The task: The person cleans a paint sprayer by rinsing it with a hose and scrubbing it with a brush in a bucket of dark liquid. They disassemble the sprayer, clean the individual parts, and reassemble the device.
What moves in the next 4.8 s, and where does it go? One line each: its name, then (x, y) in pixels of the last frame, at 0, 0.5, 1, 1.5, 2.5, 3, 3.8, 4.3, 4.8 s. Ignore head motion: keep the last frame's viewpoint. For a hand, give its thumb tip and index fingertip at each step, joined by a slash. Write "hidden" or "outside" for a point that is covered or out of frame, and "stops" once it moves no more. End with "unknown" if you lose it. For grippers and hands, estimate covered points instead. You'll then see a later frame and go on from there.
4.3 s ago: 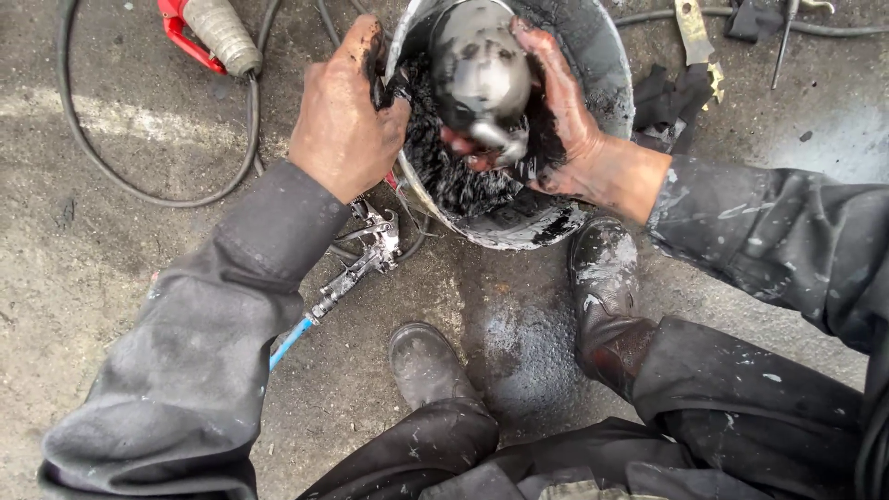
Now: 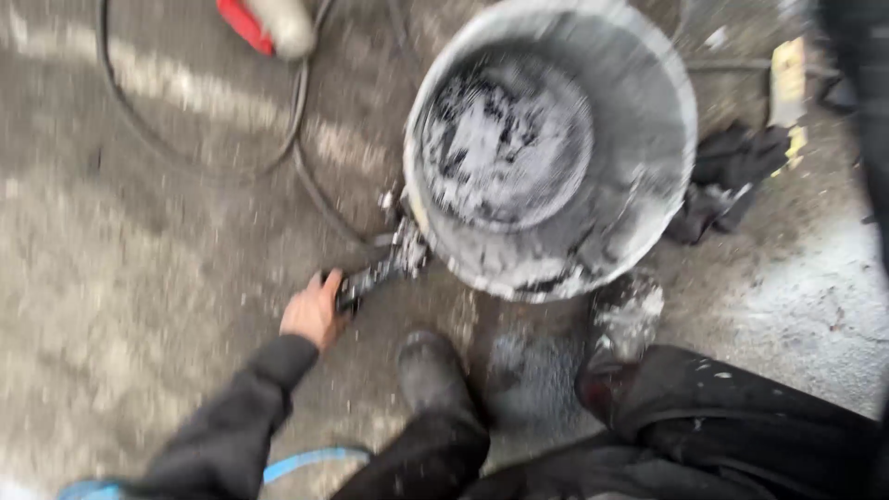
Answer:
silver spray gun: (400, 253) (333, 244) (401, 260) (431, 249) (798, 230) (593, 60) (630, 151) (645, 244) (563, 160)
blue air hose: (308, 458) outside outside (310, 442) (274, 334) (338, 360) stops
flat brass wrench: (789, 94) (789, 94) (789, 94) (789, 94) hidden hidden outside (813, 317) (784, 323)
left hand: (340, 312)/(335, 282) (271, 366)/(268, 352) (338, 383)/(339, 357) (379, 363)/(386, 343) (350, 252)/(365, 230) (564, 139)/(575, 74) (594, 192)/(603, 189) (614, 248)/(615, 276) (532, 198)/(561, 178)

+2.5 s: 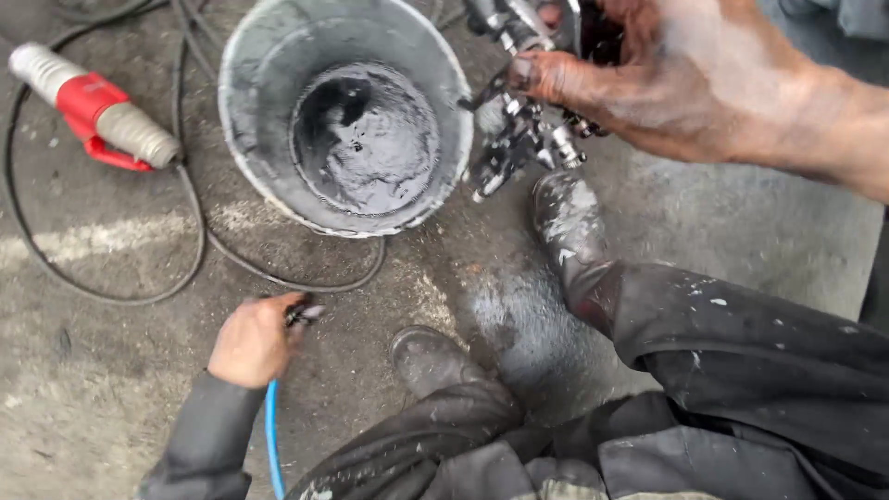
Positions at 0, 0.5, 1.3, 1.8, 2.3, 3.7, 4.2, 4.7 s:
silver spray gun: (531, 97) (293, 77) (412, 111) (479, 174) (369, 152) (369, 159) (348, 144) (334, 165)
blue air hose: (272, 424) (341, 414) stops
flat brass wrench: hidden hidden outside (622, 154) (626, 169) (579, 103) stops
left hand: (296, 322)/(298, 297) (325, 146)/(284, 97) (401, 163)/(416, 153) (453, 195)/(473, 216) (366, 198)/(377, 167) (388, 172)/(375, 130) (378, 186)/(337, 121) (372, 196)/(341, 147)
right hand: (548, 64)/(542, 39) outside outside (618, 170)/(618, 165) (620, 199)/(626, 157) outside/(566, 2) unknown

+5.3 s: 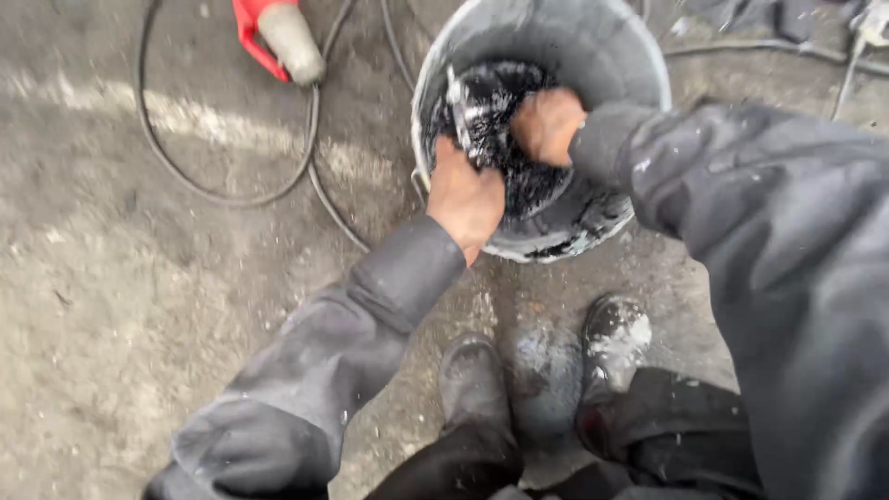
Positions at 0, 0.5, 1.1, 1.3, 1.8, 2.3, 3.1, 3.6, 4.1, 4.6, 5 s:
silver spray gun: (461, 125) (474, 124) (473, 128) (477, 130) (481, 120) (485, 117) (485, 119) (482, 119) (487, 112) (491, 145) (485, 108)
thin wire cleaning brush: hidden (555, 102) (539, 113) (528, 119) (547, 121) (537, 118) (535, 117) (538, 123) (539, 117) (581, 108) (594, 91)
left hand: (487, 170)/(467, 141) (480, 176)/(491, 131) (476, 194)/(485, 131) (475, 197)/(491, 134) (467, 188)/(468, 128) (459, 154)/(477, 132) (473, 182)/(476, 115) (464, 190)/(484, 114) (465, 190)/(459, 110) (490, 185)/(489, 138) (482, 144)/(471, 134)
right hand: (534, 137)/(543, 140) (602, 109)/(615, 114) (584, 109)/(594, 120) (564, 111)/(567, 123) (581, 127)/(586, 141) (560, 133)/(562, 144) (554, 125)/(575, 148) (564, 127)/(567, 141) (582, 121)/(572, 115) (625, 114)/(633, 129) (639, 88)/(637, 84)

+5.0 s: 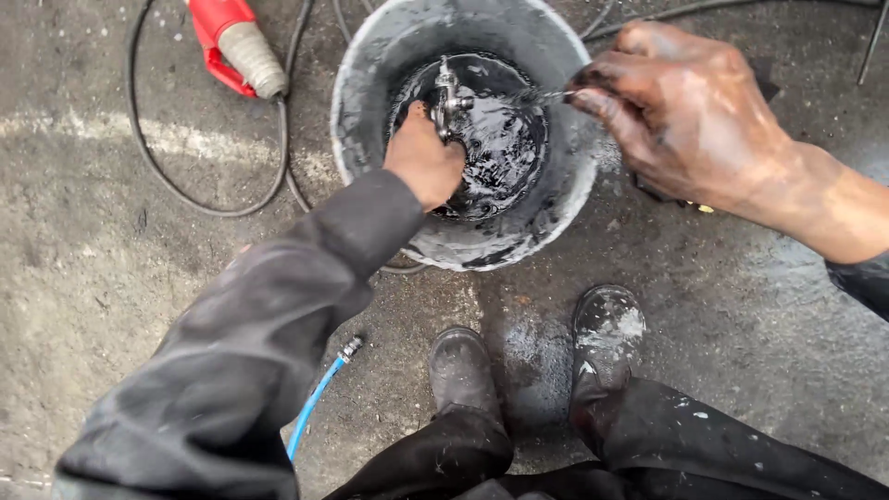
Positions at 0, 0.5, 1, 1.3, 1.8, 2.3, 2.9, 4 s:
silver spray gun: (447, 108) (460, 136) (468, 155) (471, 163) hidden hidden hidden (455, 80)
thin wire cleaning brush: (542, 96) (551, 82) (551, 76) (545, 82) (596, 29) (612, 49) hidden (648, 28)
left hand: (447, 150)/(438, 137) (484, 172)/(460, 110) (463, 179)/(460, 165) (425, 158)/(432, 150) (453, 171)/(480, 128) (464, 159)/(481, 116) (501, 190)/(480, 125) (457, 132)/(468, 79)
right hand: (594, 88)/(592, 83) (589, 86)/(589, 78) (588, 81)/(592, 72) (582, 81)/(589, 72) (627, 60)/(636, 39) (642, 67)/(651, 46) (729, 78)/(733, 73) (670, 85)/(673, 79)

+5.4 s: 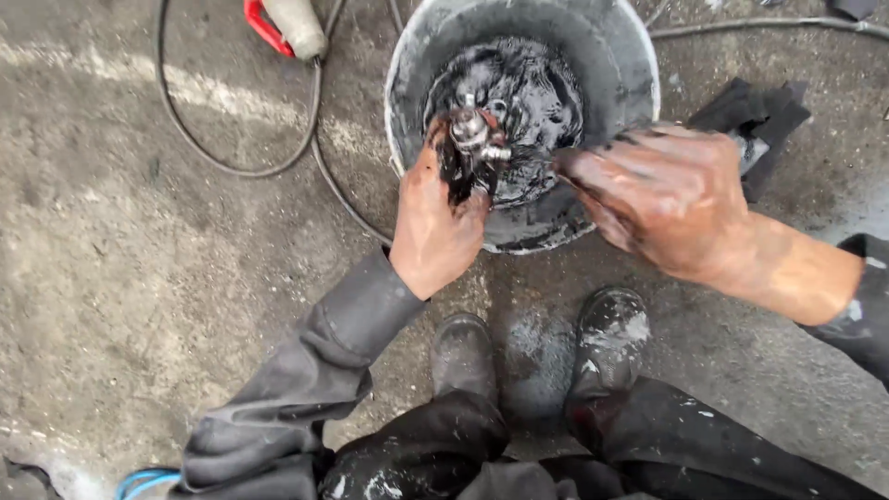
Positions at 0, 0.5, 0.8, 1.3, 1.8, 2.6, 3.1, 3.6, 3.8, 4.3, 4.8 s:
silver spray gun: (475, 144) (478, 141) (469, 147) (476, 144) (453, 133) (449, 168) (442, 166) (454, 154) (456, 140) (448, 135) (471, 137)
flat brass wrench: (719, 198) (719, 198) (719, 198) (719, 198) (719, 198) (719, 198) (719, 198) (719, 198) (719, 198) (719, 198) (711, 170)
thin wire cleaning brush: (535, 156) (532, 148) (518, 162) (525, 170) (516, 153) (598, 148) (623, 114) hidden hidden hidden hidden
left hand: (475, 195)/(498, 132) (472, 196)/(491, 126) (470, 193)/(467, 117) (470, 200)/(470, 124) (454, 182)/(462, 109) (455, 179)/(435, 132) (438, 185)/(434, 126) (456, 166)/(473, 120) (464, 156)/(476, 111) (461, 156)/(466, 106) (482, 147)/(492, 112)
right hand: (570, 166)/(569, 180) (557, 160)/(560, 169) (543, 163)/(551, 196) (554, 168)/(557, 170) (556, 154)/(565, 153) (637, 160)/(647, 168) (665, 116)/(682, 129) (622, 118)/(606, 107) (543, 151)/(545, 144) (560, 138)/(568, 139) (714, 179)/(734, 146)

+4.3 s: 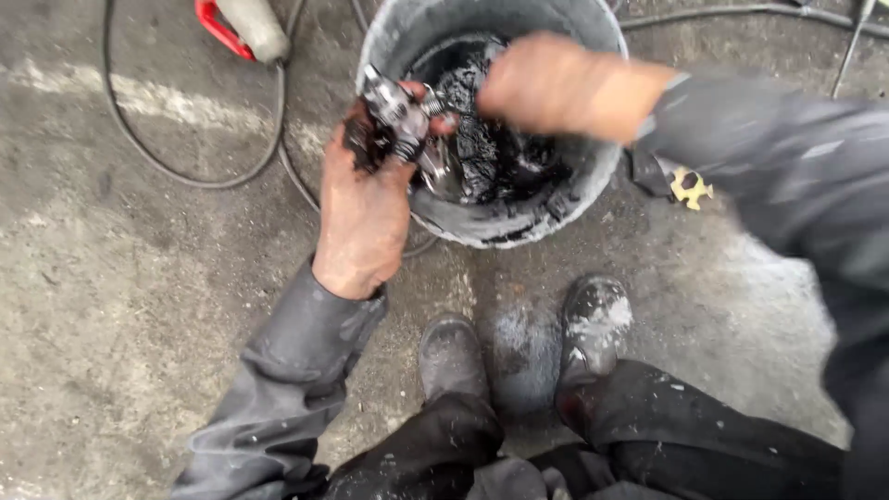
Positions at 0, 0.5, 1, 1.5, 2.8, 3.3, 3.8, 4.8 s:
silver spray gun: (406, 125) (430, 125) (433, 119) (437, 117) (453, 179) (468, 172) (508, 204) (530, 252)
flat brass wrench: (681, 182) (670, 142) (657, 169) (628, 174) (647, 181) (634, 192) (597, 215) (592, 237)
black rag: (650, 169) (650, 169) (676, 116) (710, 118) (774, 135) (825, 163) stops
left hand: (422, 146)/(422, 93) (443, 135)/(450, 98) (406, 117)/(421, 78) (410, 92)/(393, 50) (450, 148)/(437, 111) (475, 168)/(476, 127) (520, 207)/(520, 158) (537, 254)/(541, 220)
right hand: (521, 121)/(530, 122) (671, 151)/(687, 117) (680, 163)/(670, 154) (654, 186)/(687, 157) (706, 170)/(707, 139) (656, 208)/(666, 193) (622, 250)/(632, 240) (602, 263)/(619, 225)

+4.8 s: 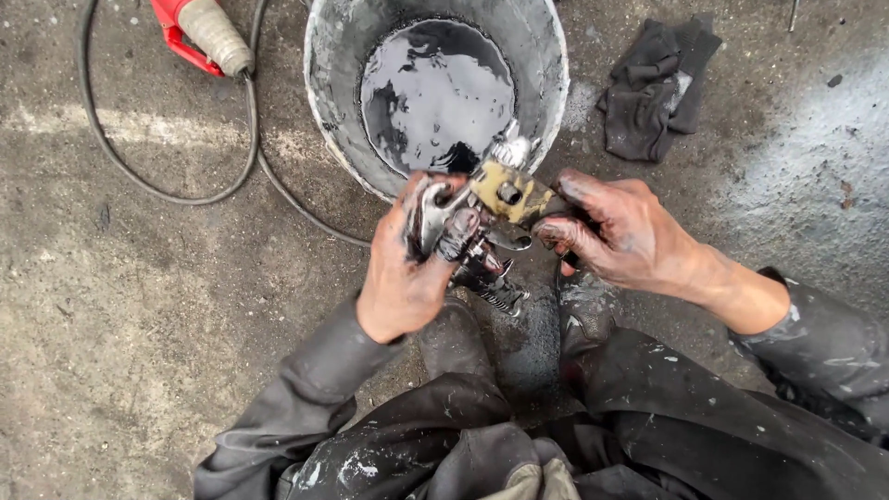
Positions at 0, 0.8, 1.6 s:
silver spray gun: (465, 222) (456, 210) (454, 248)
flat brass wrench: (528, 203) (541, 229) (519, 262)
left hand: (472, 223)/(471, 191) (484, 264)/(510, 244) (445, 282)/(468, 305)
right hand: (547, 227)/(546, 186) (538, 283)/(527, 239) (536, 308)/(508, 307)

